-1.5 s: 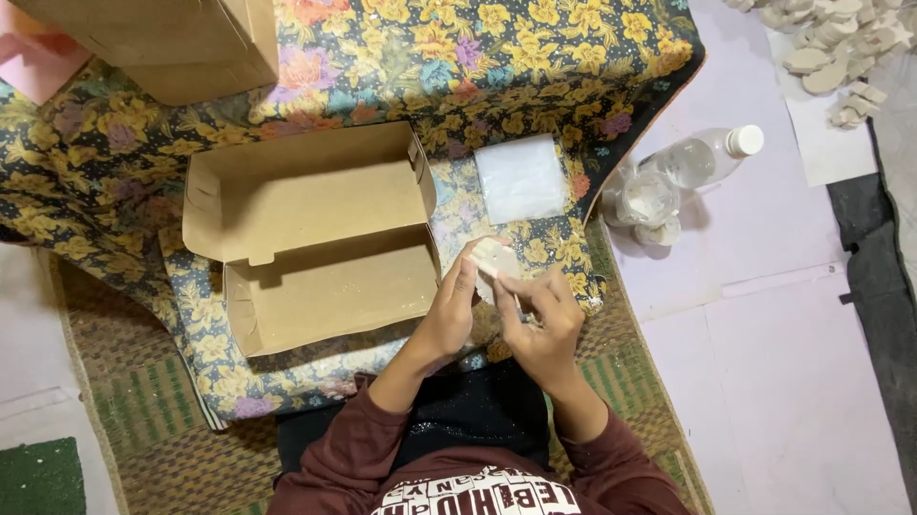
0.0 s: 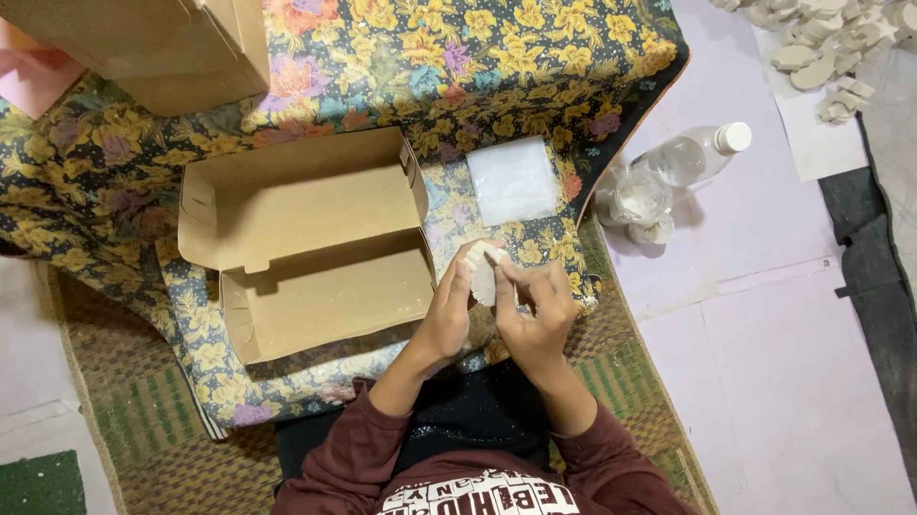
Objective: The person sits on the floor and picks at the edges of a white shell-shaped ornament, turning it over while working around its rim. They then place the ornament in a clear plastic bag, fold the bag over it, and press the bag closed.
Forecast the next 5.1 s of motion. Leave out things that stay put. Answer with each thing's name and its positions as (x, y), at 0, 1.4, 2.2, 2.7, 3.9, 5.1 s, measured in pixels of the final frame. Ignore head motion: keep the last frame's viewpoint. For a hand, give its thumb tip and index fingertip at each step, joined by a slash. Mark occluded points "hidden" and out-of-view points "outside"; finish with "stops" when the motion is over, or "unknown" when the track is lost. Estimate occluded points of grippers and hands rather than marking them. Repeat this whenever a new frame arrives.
white shell-shaped ornament: (486, 270) (482, 267) (483, 263) (474, 267) (474, 283) (467, 265)
small white stick tool: (494, 256) (486, 254) (471, 285) (483, 293) (493, 288) (479, 340)
left hand: (456, 262)/(497, 241) (457, 259)/(498, 240) (452, 261)/(494, 240) (437, 253)/(486, 233) (450, 262)/(498, 259) (425, 252)/(470, 244)
right hand: (503, 271)/(504, 273) (496, 272)/(499, 275) (484, 289)/(488, 291) (497, 298)/(497, 301) (513, 288)/(514, 300) (454, 346)/(463, 276)

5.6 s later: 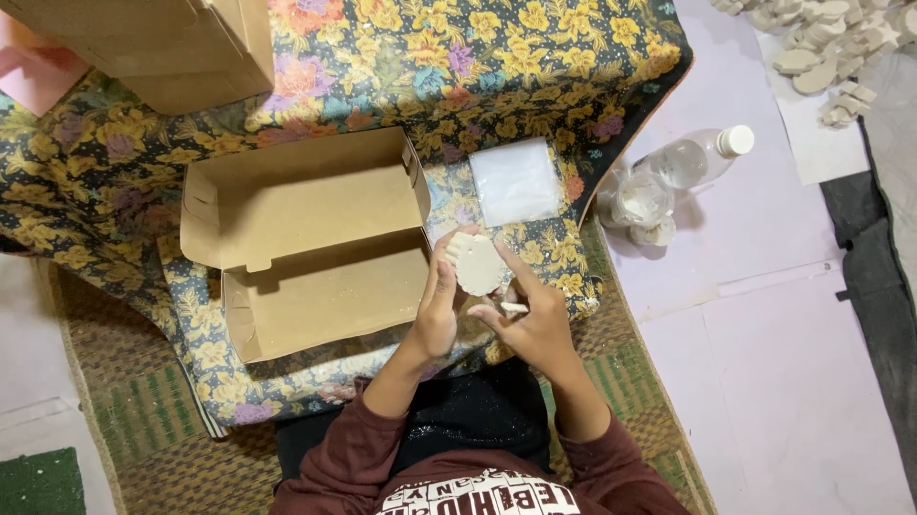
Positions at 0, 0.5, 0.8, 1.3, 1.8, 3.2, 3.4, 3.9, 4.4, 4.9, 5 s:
white shell-shaped ornament: (477, 263) (482, 268) (487, 285) (478, 260) (478, 266) (492, 278) (486, 271) (487, 272) (490, 262) (497, 266) (493, 269)
small white stick tool: (514, 308) (527, 310) (539, 304) (489, 288) (499, 276) (517, 267) (500, 281) (511, 256) (527, 264) (550, 277) (556, 263)
left hand: (441, 262)/(477, 229) (438, 255)/(472, 229) (473, 266)/(510, 283) (466, 264)/(479, 242) (471, 271)/(483, 252) (489, 274)/(502, 264) (479, 269)/(494, 257) (483, 273)/(495, 261) (477, 269)/(490, 244) (464, 267)/(480, 247) (460, 261)/(494, 235)
right hand: (470, 313)/(501, 245) (499, 290)/(503, 244) (509, 303)/(502, 259) (497, 302)/(496, 296) (512, 291)/(510, 291) (540, 279)/(526, 283) (514, 286)/(508, 295) (525, 266)/(523, 269) (512, 273)/(514, 238) (510, 267)/(533, 219) (535, 270)/(561, 226)

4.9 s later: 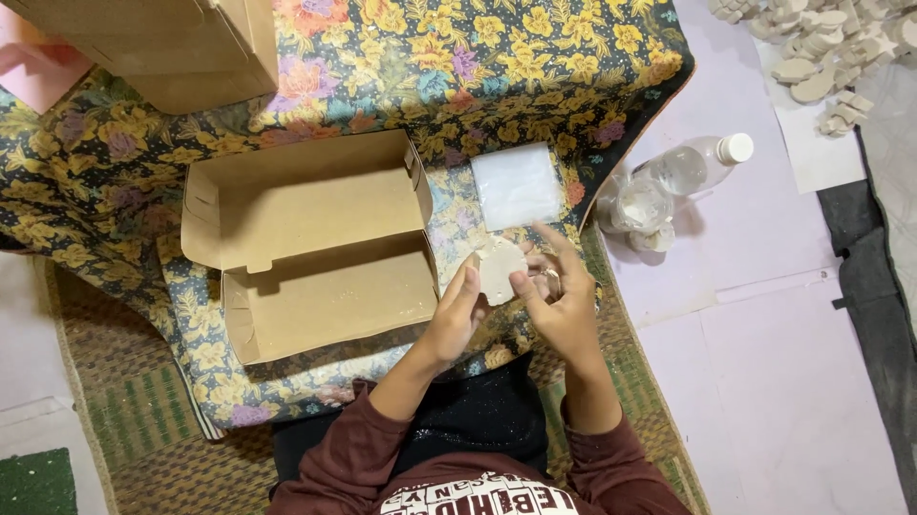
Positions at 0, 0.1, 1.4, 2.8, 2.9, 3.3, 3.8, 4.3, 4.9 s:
small white stick tool: (552, 280) (558, 266) (490, 271) (472, 287) (487, 271) (488, 276) (510, 254) (490, 293) (497, 268)
left hand: (466, 269)/(481, 249) (462, 263)/(496, 237) (474, 269)/(491, 239) (457, 262)/(485, 231) (461, 266)/(485, 237) stops
right hand: (512, 270)/(535, 222) (537, 273)/(564, 230) (504, 285)/(502, 284) (478, 298)/(483, 299) (498, 282)/(497, 284) (496, 287)/(496, 290) (521, 267)/(519, 263) (504, 304)/(500, 304) (512, 281)/(507, 279)

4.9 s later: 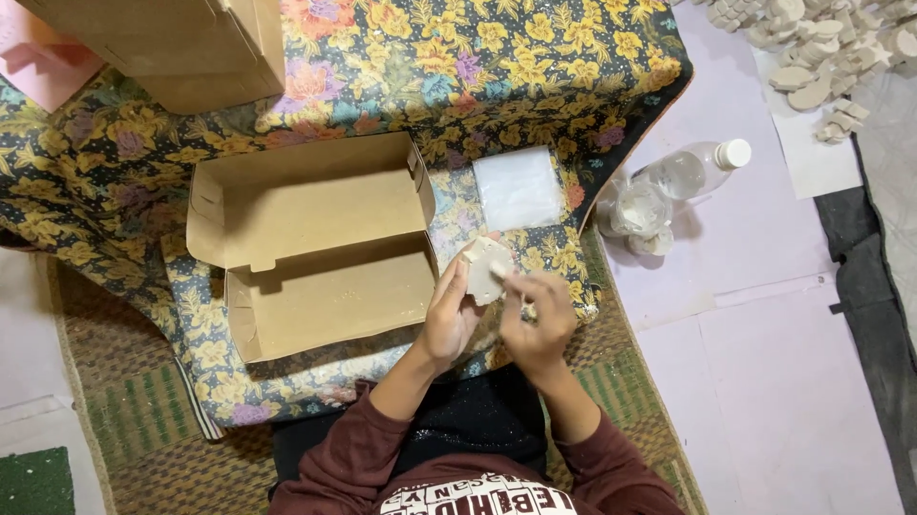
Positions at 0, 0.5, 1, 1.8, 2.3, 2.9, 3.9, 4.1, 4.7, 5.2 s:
white shell-shaped ornament: (487, 269) (488, 272) (481, 272) (482, 272) (476, 267) (470, 262) (470, 262) (475, 267) (463, 259) (463, 259)
small white stick tool: (499, 270) (503, 258) (494, 256) (493, 248) (492, 258) (473, 285) (470, 289) (497, 258) (461, 288) (460, 287)
left hand: (463, 266)/(493, 239) (469, 266)/(497, 235) (461, 265)/(490, 235) (463, 266)/(491, 235) (452, 259)/(481, 229) (443, 265)/(472, 235) (439, 260)/(471, 230) (447, 266)/(478, 236) (431, 257)/(457, 224) (431, 257)/(457, 224)
right hand: (513, 283)/(508, 281) (514, 274)/(512, 273) (505, 272)/(503, 271) (507, 262)/(506, 262) (505, 272)/(502, 269) (489, 299)/(486, 301) (482, 296)/(482, 300) (509, 270)/(506, 269) (476, 293)/(475, 294) (476, 293)/(474, 292)

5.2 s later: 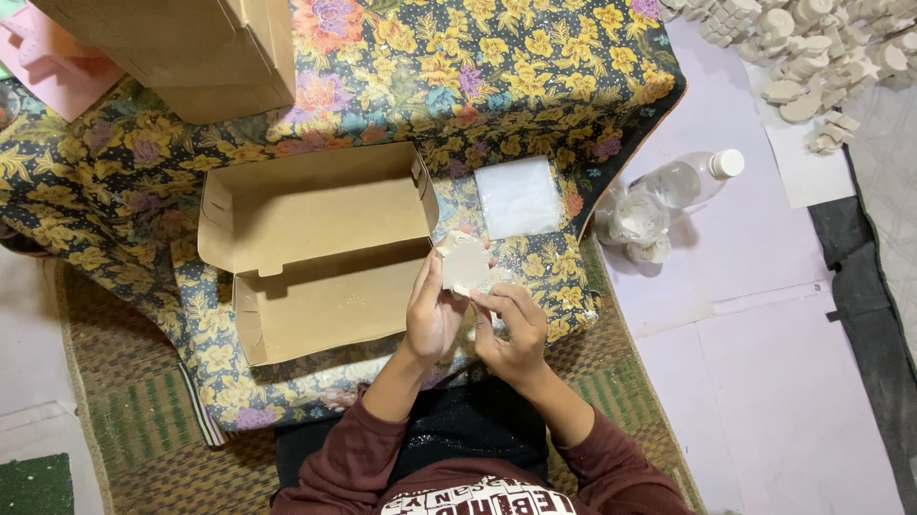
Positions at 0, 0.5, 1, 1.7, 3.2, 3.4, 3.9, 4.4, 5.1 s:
white shell-shaped ornament: (464, 263) (468, 266) (468, 265) (459, 257) (418, 230) (417, 232) (417, 239) (432, 242) (435, 243)
small white stick tool: (461, 290) (474, 276) (466, 277) (478, 247) (441, 255) (452, 254) (452, 259) (467, 257) (465, 260)
left hand: (433, 262)/(458, 229) (440, 264)/(466, 233) (444, 262)/(466, 230) (434, 255)/(455, 218) (393, 225)/(414, 192) (396, 226)/(416, 195) (399, 231)/(416, 200) (413, 236)/(430, 204) (415, 237)/(432, 204)
right hand: (477, 296)/(475, 295) (488, 287)/(483, 285) (479, 289)/(476, 289) (493, 260)/(488, 259) (450, 258)/(449, 257) (463, 254)/(462, 255) (465, 255)/(463, 261) (479, 251)/(474, 258) (477, 253)/(472, 262)

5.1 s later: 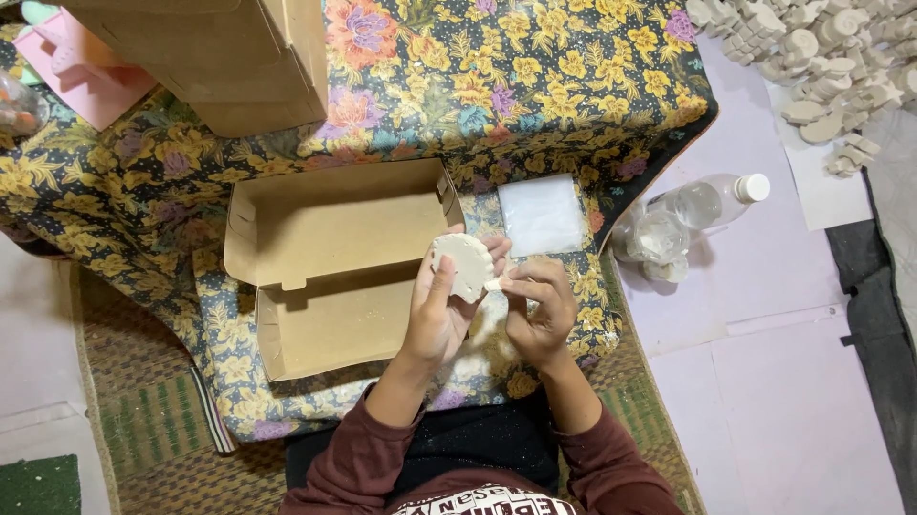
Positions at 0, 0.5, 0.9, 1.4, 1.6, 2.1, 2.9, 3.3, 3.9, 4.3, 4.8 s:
white shell-shaped ornament: (463, 266) (458, 264) (452, 262) (453, 261) (458, 264) (450, 263) (457, 266) (467, 267) (468, 271) (484, 272) (479, 269)
small white stick tool: (493, 285) (484, 294) (483, 287) (486, 287) (486, 293) (486, 283) (496, 276) (518, 260) (503, 265) (531, 282) (516, 317)
left hand: (445, 261)/(460, 226) (438, 263)/(446, 229) (433, 260)/(443, 225) (432, 260)/(441, 224) (437, 263)/(444, 227) (430, 260)/(438, 227) (439, 263)/(447, 228) (447, 277)/(445, 242) (461, 273)/(462, 230) (455, 277)/(470, 230) (450, 279)/(456, 240)
right hand: (505, 277)/(501, 288) (495, 285)/(491, 295) (495, 282)/(493, 290) (498, 281)/(498, 290) (495, 284)/(496, 294) (496, 279)/(500, 284) (508, 270)/(506, 275) (529, 262)/(521, 257) (517, 273)/(514, 267) (501, 277)/(508, 257) (493, 309)/(511, 242)

